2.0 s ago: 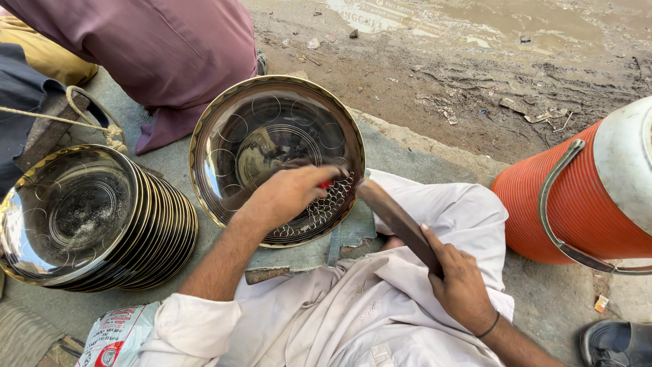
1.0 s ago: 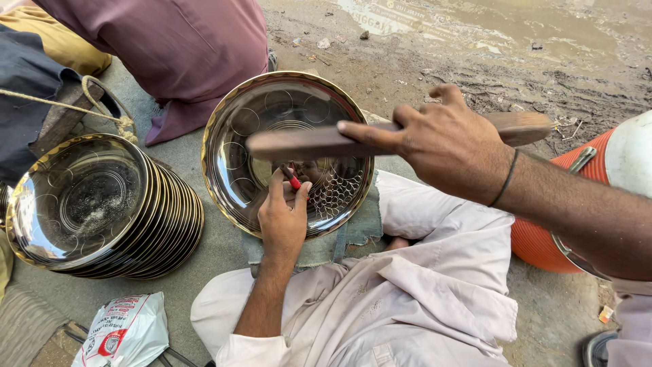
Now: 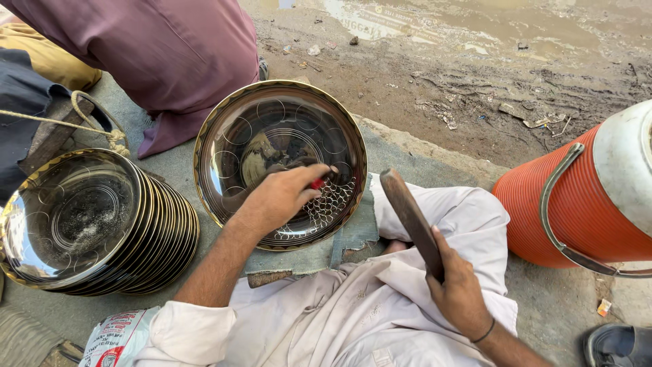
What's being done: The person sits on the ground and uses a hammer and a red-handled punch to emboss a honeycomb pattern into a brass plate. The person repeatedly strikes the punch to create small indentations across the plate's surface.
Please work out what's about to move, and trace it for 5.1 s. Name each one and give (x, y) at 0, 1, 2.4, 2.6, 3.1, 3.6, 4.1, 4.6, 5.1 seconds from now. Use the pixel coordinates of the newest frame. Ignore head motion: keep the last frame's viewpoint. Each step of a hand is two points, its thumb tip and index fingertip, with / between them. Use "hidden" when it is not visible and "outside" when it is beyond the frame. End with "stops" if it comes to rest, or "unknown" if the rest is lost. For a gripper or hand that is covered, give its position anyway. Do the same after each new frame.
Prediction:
dark wooden hammer stick: (426, 245) (379, 146) (381, 164) (345, 145) (411, 239) (414, 195) (338, 145) (317, 125) (342, 127)
red-handled punch: (318, 182) (281, 192) (297, 194) (284, 196) (331, 219) (320, 209) (280, 206) (274, 207) (288, 189)
left hand: (320, 196)/(330, 169) (295, 196)/(276, 183) (308, 201)/(293, 178) (301, 203)/(276, 186) (328, 230)/(339, 205) (323, 219)/(318, 188) (294, 211)/(274, 200) (290, 210)/(266, 198) (302, 200)/(280, 179)
right hand: (430, 277)/(439, 226) (375, 150)/(321, 139) (412, 179)/(366, 146) (376, 154)/(314, 134) (417, 253)/(431, 211) (422, 226)/(406, 174) (365, 138)/(305, 146) (329, 128)/(275, 120) (374, 132)/(312, 109)

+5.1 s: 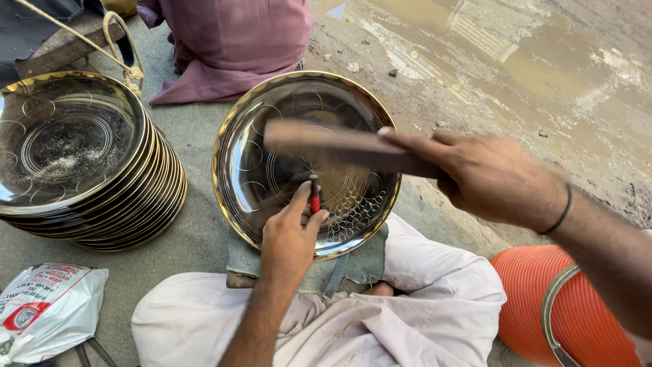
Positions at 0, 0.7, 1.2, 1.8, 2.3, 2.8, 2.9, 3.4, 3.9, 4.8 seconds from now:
dark wooden hammer stick: (407, 158) (426, 302) (436, 297) (437, 288) (435, 283) (437, 283) (437, 284) (436, 284) (431, 297) (427, 297)
red-handled punch: (315, 198) (350, 233) (231, 314) outside (179, 339) (189, 342) (190, 340) (189, 339) (253, 290) (354, 213)
black keypad mobile phone: hidden hidden outside outside (140, 311) (166, 300) (168, 298) (166, 299) outside outside
left hand: (326, 214)/(310, 184) (342, 238)/(361, 223) (152, 354)/outside (145, 351)/(134, 359) (171, 310)/(155, 299) (191, 307)/(189, 298) (191, 306)/(189, 295) (190, 306)/(188, 297) (143, 355)/(115, 365) (346, 226)/(372, 201)
right hand: (438, 176)/(385, 129) (419, 330)/(440, 287) (420, 315)/(433, 287) (424, 310)/(434, 282) (424, 305)/(437, 278) (425, 308)/(435, 283) (424, 308)/(435, 283) (424, 309)/(435, 285) (417, 315)/(426, 290) (403, 319)/(419, 288)

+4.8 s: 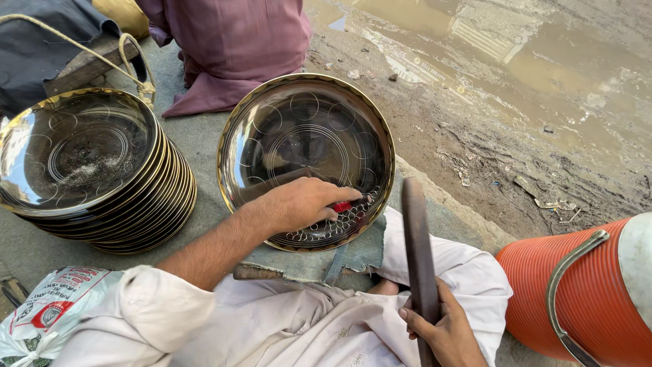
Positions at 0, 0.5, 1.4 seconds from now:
dark wooden hammer stick: (424, 287) (401, 259) (368, 149)
red-handled punch: (344, 206) (339, 206) (288, 199)
left hand: (338, 218)/(362, 193) (335, 216)/(355, 197) (306, 204)/(288, 198)
right hand: (400, 310)/(416, 280) (399, 292)/(416, 242) (379, 148)/(303, 131)

